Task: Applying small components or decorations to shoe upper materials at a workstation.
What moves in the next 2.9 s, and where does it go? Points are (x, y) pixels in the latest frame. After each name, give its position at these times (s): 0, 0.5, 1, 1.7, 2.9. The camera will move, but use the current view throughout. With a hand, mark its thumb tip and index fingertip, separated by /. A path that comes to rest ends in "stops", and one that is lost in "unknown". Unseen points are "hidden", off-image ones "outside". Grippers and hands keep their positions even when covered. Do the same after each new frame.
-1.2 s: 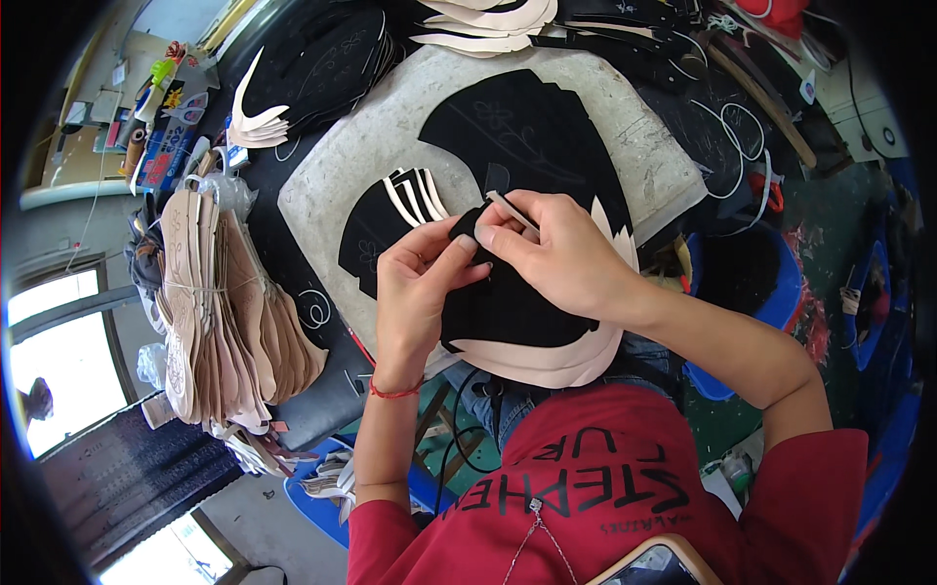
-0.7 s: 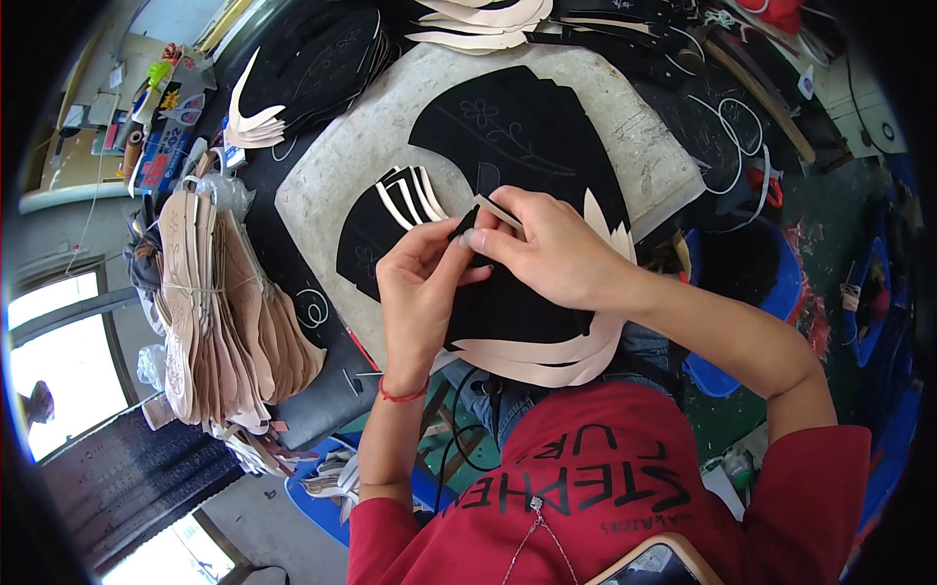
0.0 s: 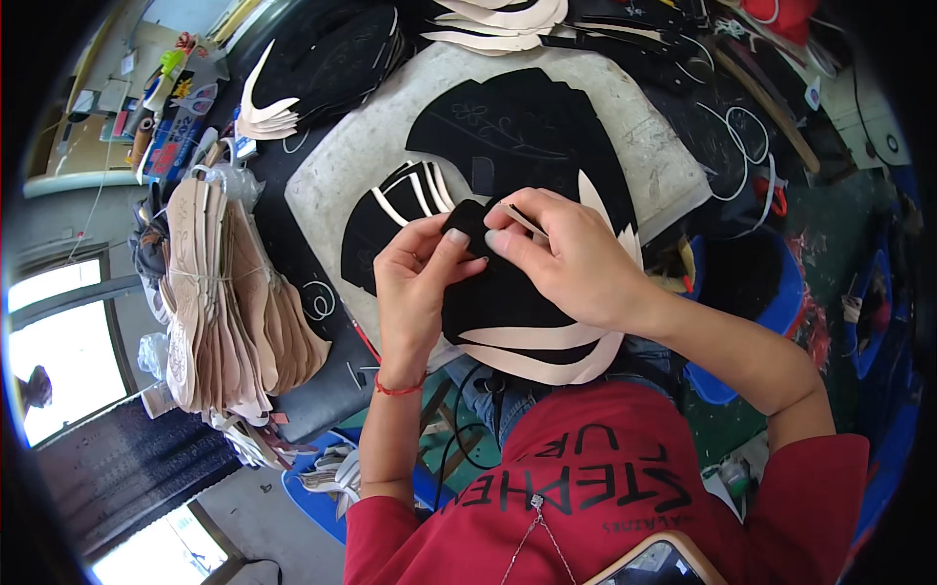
small black strip with pale backing: (524, 221) (504, 218) (521, 227) (505, 223) (516, 205)
right hand: (498, 232)/(507, 237) (467, 250)/(488, 253) (513, 237)/(520, 215) (493, 255)/(493, 239) (507, 219)/(508, 213)

